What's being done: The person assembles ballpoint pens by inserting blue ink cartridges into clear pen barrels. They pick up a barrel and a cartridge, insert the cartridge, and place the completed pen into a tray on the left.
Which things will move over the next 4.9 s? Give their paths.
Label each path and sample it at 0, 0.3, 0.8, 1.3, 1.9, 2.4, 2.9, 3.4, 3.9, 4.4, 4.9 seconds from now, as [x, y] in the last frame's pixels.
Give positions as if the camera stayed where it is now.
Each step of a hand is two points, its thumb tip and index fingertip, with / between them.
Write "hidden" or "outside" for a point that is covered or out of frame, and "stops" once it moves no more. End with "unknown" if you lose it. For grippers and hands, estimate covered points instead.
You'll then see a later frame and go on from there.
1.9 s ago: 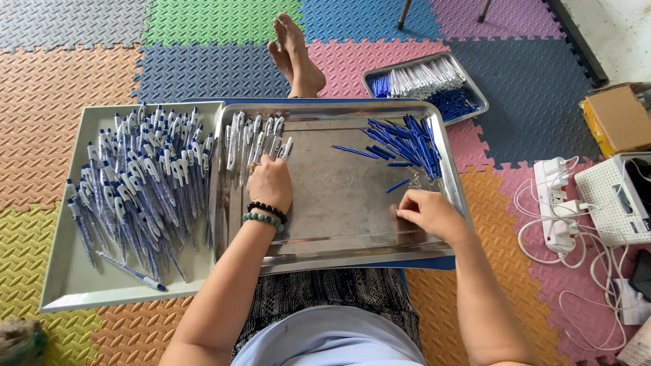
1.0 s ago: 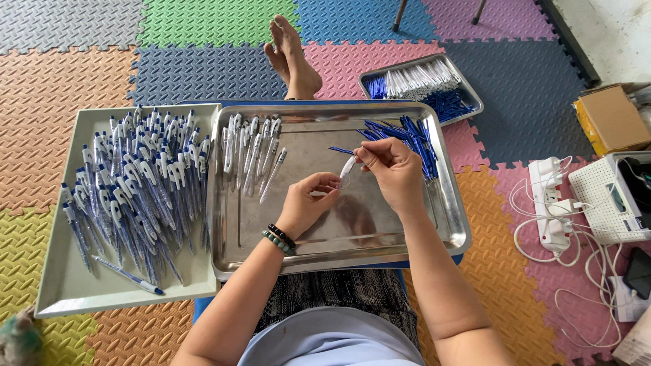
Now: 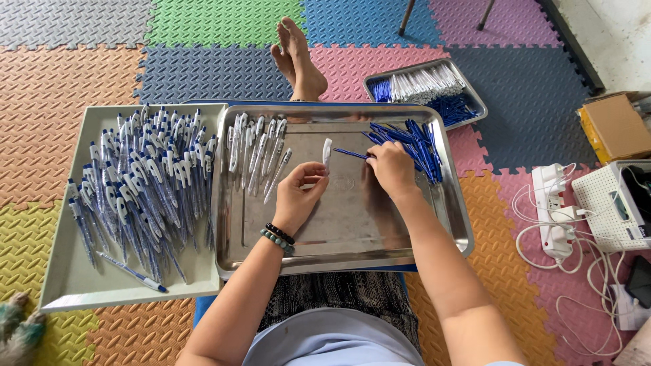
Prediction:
clear pen barrel with white clip: [325, 163] [325, 162] [332, 167] [338, 171] [340, 172] [337, 169] [345, 176] stops
thin blue ink cartridge: hidden [380, 148] [370, 133] [369, 143] [352, 151] hidden hidden hidden hidden hidden hidden
blue pen plunger: [399, 192] [399, 192] [399, 192] [399, 192] [399, 192] [399, 191] [373, 145] [364, 144] [360, 145] stops
left hand: [326, 180]/[322, 167] [325, 180]/[321, 166] [330, 186]/[329, 171] [332, 189]/[333, 174] [335, 188]/[336, 174] [333, 189]/[332, 173] [337, 196]/[340, 179] [337, 196]/[342, 178] [340, 196]/[344, 179] [340, 194]/[343, 178] [337, 191]/[339, 174]
right hand: [370, 160]/[370, 153] [371, 160]/[373, 159] [400, 122]/[398, 124] [394, 121]/[394, 120] [359, 137]/[358, 132] [398, 200]/[395, 192] [375, 139]/[382, 128] [362, 141]/[370, 132] [359, 143]/[361, 133] stops

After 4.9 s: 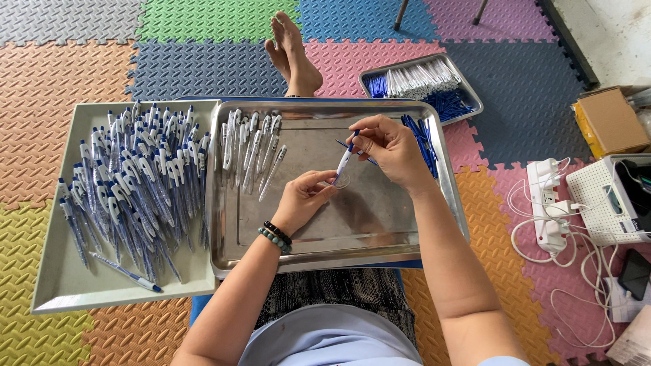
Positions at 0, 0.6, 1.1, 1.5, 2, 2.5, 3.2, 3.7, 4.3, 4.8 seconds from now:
blue pen plunger: [353, 140] [348, 142] [347, 142] [336, 151] [350, 144] [341, 139] [331, 134] hidden hidden hidden
left hand: [333, 188]/[335, 171] [334, 188]/[334, 172] [335, 189]/[335, 174] [335, 188]/[332, 176] [332, 182]/[331, 170] [333, 188]/[335, 177] [330, 180]/[329, 169] [175, 160]/[164, 145] [236, 159]/[233, 158] [290, 176]/[284, 175]
right hand: [352, 139]/[352, 129] [346, 142]/[348, 131] [348, 140]/[343, 130] [334, 154]/[330, 144] [351, 140]/[350, 137] [352, 145]/[354, 150] [370, 149]/[371, 144] [386, 150]/[386, 147] [413, 186]/[412, 180] [405, 178]/[403, 171]

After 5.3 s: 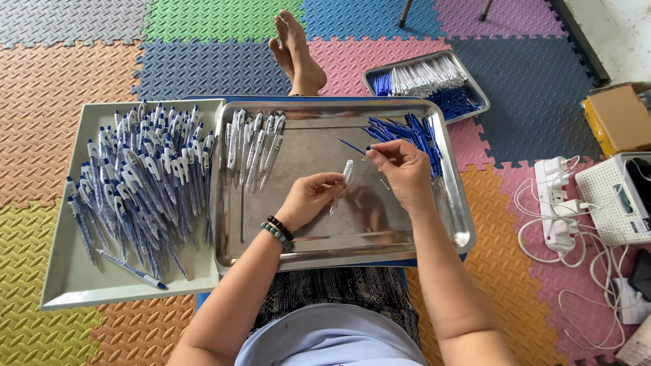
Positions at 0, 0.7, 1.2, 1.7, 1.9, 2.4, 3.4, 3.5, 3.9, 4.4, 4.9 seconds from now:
clear pen barrel with white clip: [341, 186] [339, 188] [331, 180] [327, 177] [326, 176] [334, 184] stops
thin blue ink cartridge: [357, 148] [357, 148] [357, 151] [362, 138] [367, 144] [367, 143] [333, 173] [333, 172] hidden hidden hidden
blue pen plunger: hidden hidden hidden [375, 152] [375, 152] [375, 152] [374, 151] [371, 153] [348, 143] [349, 141] [353, 139]
left hand: [340, 188]/[341, 179] [340, 191]/[340, 179] [331, 179]/[335, 169] [328, 177]/[330, 158] [327, 177]/[330, 158] [334, 184]/[341, 170] stops
right hand: [368, 152]/[375, 148] [356, 159]/[361, 155] [375, 159]/[374, 157] [379, 154]/[379, 146] [389, 136]/[393, 135] [396, 120]/[399, 124] [373, 154]/[372, 147] [371, 155]/[371, 151] [347, 145]/[347, 142] [345, 143]/[347, 139] [351, 134]/[359, 124]

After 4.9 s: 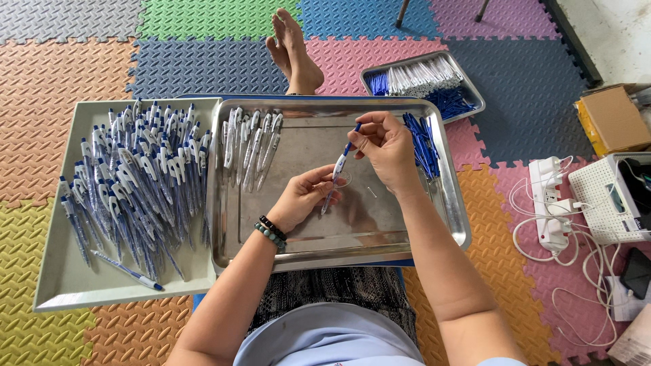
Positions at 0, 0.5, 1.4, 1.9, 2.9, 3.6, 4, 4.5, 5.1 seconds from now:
clear pen barrel with white clip: hidden hidden hidden hidden hidden hidden [255, 145] [292, 178] [334, 187]
small metal spring: [371, 192] [371, 192] [371, 192] [371, 192] [371, 192] [368, 195] [371, 191] [369, 172] [349, 159]
left hand: [333, 183]/[338, 166] [332, 182]/[338, 165] [331, 181]/[336, 165] [332, 182]/[336, 166] [158, 172]/[136, 154] [273, 163]/[269, 162] [269, 166]/[269, 159] [290, 184]/[296, 162] [335, 189]/[336, 167]
right hand: [349, 133]/[358, 123] [350, 137]/[353, 132] [344, 147]/[344, 146] [344, 147]/[346, 149] [409, 162]/[410, 160] [368, 196]/[367, 190] [372, 192]/[370, 188] [366, 175]/[367, 167] [349, 155]/[353, 151]

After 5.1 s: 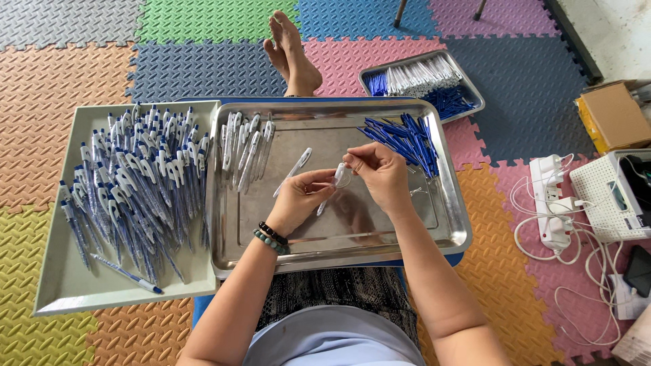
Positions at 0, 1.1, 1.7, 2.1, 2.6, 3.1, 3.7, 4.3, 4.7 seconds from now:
thin blue ink cartridge: hidden hidden [389, 140] [374, 124] [357, 129] hidden hidden hidden hidden
blue pen plunger: hidden hidden hidden hidden hidden [381, 151] [374, 126] [351, 149] [348, 153]
left hand: [333, 191]/[333, 169] [324, 180]/[323, 163] [326, 182]/[326, 166] [332, 186]/[332, 169] [336, 189]/[338, 171] stops
right hand: [346, 157]/[350, 153] [410, 159]/[410, 155] [388, 148]/[388, 145] [368, 138]/[372, 133] [351, 135]/[356, 132] [379, 151]/[378, 149] [372, 141]/[372, 126] [354, 140]/[356, 131] [347, 150]/[352, 140]

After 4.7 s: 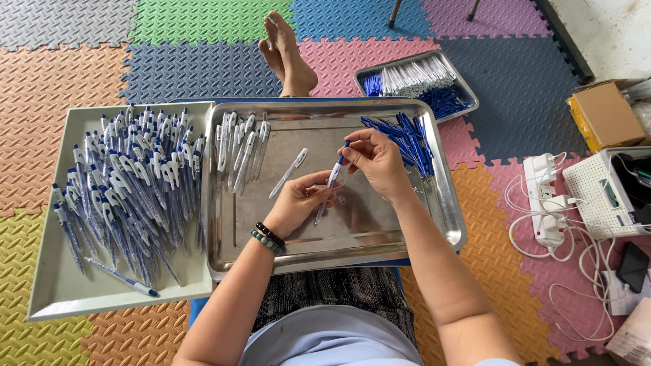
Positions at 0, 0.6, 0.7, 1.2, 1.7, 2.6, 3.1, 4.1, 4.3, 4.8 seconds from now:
clear pen barrel with white clip: [328, 191] [328, 190] [327, 189] [325, 190] [296, 177] hidden hidden hidden hidden hidden
clear pen barrel with white clip: [289, 172] [289, 172] [289, 172] [289, 172] [289, 172] [289, 172] [292, 166] [327, 183] [325, 181] [319, 176]
blue pen plunger: [344, 153] [340, 158] [338, 159] [321, 151] [305, 143] hidden hidden hidden hidden hidden
left hand: [333, 191]/[335, 171] [332, 190]/[334, 170] [331, 189]/[333, 170] [330, 188]/[333, 169] [298, 178]/[296, 155] [259, 167]/[257, 155] [289, 176]/[289, 166] [325, 192]/[328, 179] [323, 189]/[327, 176] [320, 185]/[323, 173]
right hand: [343, 149]/[347, 139] [341, 149]/[341, 149] [339, 153]/[340, 153] [336, 157]/[337, 159] [349, 154]/[349, 147] [405, 171]/[403, 167] [397, 180]/[397, 176] [344, 154]/[347, 152] [364, 131]/[364, 130] [351, 143]/[355, 141]

